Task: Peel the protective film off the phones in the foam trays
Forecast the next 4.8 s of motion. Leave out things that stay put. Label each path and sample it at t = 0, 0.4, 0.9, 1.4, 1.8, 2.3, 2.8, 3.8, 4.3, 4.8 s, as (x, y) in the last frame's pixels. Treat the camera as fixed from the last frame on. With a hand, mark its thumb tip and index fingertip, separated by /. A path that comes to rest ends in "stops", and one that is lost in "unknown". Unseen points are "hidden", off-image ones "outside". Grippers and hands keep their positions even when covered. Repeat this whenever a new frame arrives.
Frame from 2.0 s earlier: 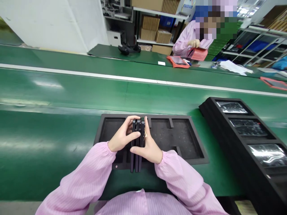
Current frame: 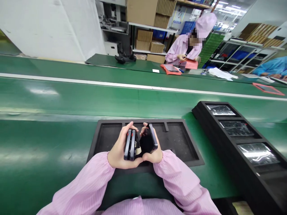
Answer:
stack of black phones: (135, 144) (139, 155) (140, 159) (135, 159) (138, 141) (136, 137) (143, 144) (139, 145) stops
left hand: (143, 160)/(134, 123) (143, 194)/(140, 136) (148, 184)/(145, 137) (131, 168)/(138, 128) (136, 160)/(144, 133) (136, 142)/(143, 146) (147, 164)/(138, 126) (134, 126)/(135, 122) stops
right hand: (144, 161)/(146, 124) (133, 181)/(141, 136) (132, 175)/(138, 138) (131, 162)/(135, 136) (134, 150)/(131, 155) (135, 143)/(130, 147) (145, 124)/(147, 108) (141, 120)/(134, 120) (142, 122)/(135, 119) (141, 123)/(136, 122)

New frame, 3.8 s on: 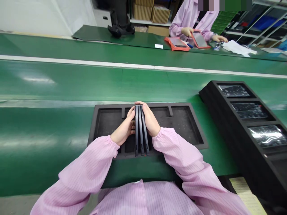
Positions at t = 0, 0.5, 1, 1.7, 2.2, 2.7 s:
stack of black phones: (141, 130) (140, 131) (141, 129) (141, 130) (141, 132) (140, 139)
left hand: (135, 110)/(136, 106) (135, 111)/(136, 106) (136, 111)/(135, 107) (137, 113)/(135, 107) (152, 144)/(131, 103) (147, 151)/(134, 111)
right hand: (143, 103)/(135, 104) (144, 105)/(136, 102) (143, 107)/(137, 105) (143, 107)/(139, 105) (149, 121)/(144, 101) (144, 158)/(140, 113)

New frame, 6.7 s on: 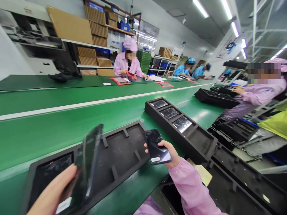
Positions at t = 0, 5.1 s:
left hand: (64, 170)/(71, 168) outside

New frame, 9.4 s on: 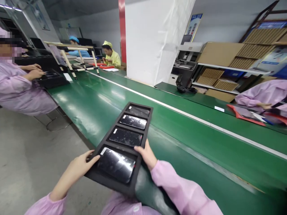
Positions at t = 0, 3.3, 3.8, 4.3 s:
black foam tray of four phones: (126, 139) (156, 152) (199, 210) (187, 188)
black foam tray of four phones: hidden (113, 132) (118, 135) (114, 131)
clear protective film: (117, 164) (115, 141) (163, 162) (163, 162)
left hand: (101, 155)/(97, 151) (104, 168)/(106, 162) (148, 139)/(149, 132) (147, 127)/(148, 121)

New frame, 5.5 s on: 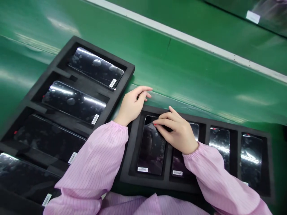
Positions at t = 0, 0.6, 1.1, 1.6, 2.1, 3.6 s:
clear protective film: (152, 146) (168, 153) (174, 156) (164, 154) (155, 153) (152, 147)
left hand: (145, 92)/(152, 90) (136, 89)/(138, 76) (138, 90)/(143, 80) (145, 97)/(149, 90) (146, 97)/(150, 92) (145, 133)/(154, 103)
right hand: (158, 123)/(154, 124) (174, 128)/(178, 131) (174, 127)/(177, 130) (176, 126)/(170, 133) (178, 134)/(168, 137) (161, 130)/(152, 118)

